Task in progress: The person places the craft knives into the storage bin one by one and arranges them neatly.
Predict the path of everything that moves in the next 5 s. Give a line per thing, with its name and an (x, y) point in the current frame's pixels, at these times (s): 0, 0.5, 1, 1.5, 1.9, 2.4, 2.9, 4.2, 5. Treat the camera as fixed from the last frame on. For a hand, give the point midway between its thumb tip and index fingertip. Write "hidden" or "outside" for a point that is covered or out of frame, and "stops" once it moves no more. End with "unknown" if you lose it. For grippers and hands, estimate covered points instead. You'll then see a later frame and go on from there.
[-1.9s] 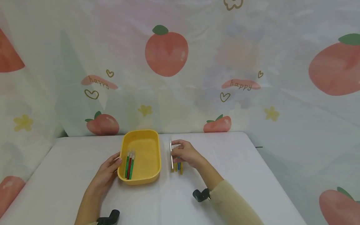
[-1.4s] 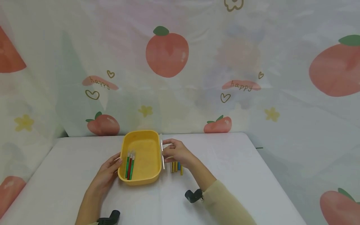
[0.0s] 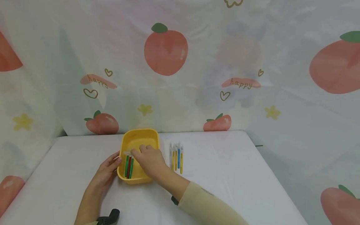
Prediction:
silver craft knife: (135, 156) (137, 160) (138, 163) (137, 163) stops
right hand: (144, 155) (141, 155) (144, 158) (144, 159) (142, 157) (143, 152) (162, 149) (187, 156) (190, 156)

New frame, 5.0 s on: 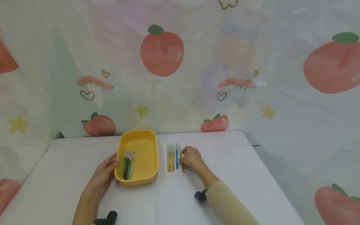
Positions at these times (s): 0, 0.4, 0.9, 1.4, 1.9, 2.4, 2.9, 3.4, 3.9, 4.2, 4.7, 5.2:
gold craft knife: (182, 159) (181, 159) (176, 158) (168, 155) (157, 154) (146, 154) (138, 157) (134, 161) (136, 163) stops
right hand: (188, 157) (187, 156) (181, 156) (174, 152) (163, 150) (152, 151) (144, 153) (141, 157) (143, 157) (144, 159) (144, 161) (141, 157)

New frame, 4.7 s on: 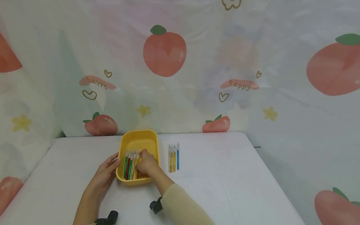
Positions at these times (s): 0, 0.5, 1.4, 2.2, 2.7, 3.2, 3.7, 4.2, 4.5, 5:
right hand: (145, 161) (142, 157) (151, 149) (175, 147) (185, 147) (186, 150) (184, 151) (183, 152) (184, 153) (181, 151)

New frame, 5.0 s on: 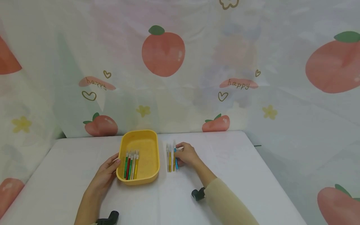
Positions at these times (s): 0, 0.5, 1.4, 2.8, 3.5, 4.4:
blue craft knife: (175, 156) (163, 154) (146, 153) (140, 164) stops
right hand: (181, 151) (168, 148) (152, 150) (147, 159) (146, 157) (182, 145)

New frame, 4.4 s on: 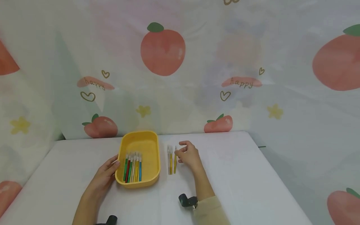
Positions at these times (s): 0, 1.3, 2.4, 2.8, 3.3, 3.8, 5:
gold craft knife: (175, 160) (177, 163) (164, 155) (156, 155) (152, 156) (146, 161) hidden
right hand: (184, 147) (182, 160) (169, 150) (163, 151) (158, 152) (152, 156) (149, 163)

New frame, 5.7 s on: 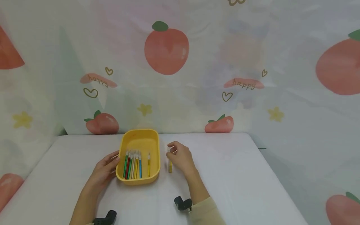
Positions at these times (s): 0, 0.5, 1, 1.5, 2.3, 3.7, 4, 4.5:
gold craft knife: (171, 161) (171, 161) (172, 158) (174, 158) (168, 157) hidden hidden (148, 165)
right hand: (174, 149) (177, 159) (179, 159) (181, 160) (175, 156) (153, 166) (151, 165) (161, 148)

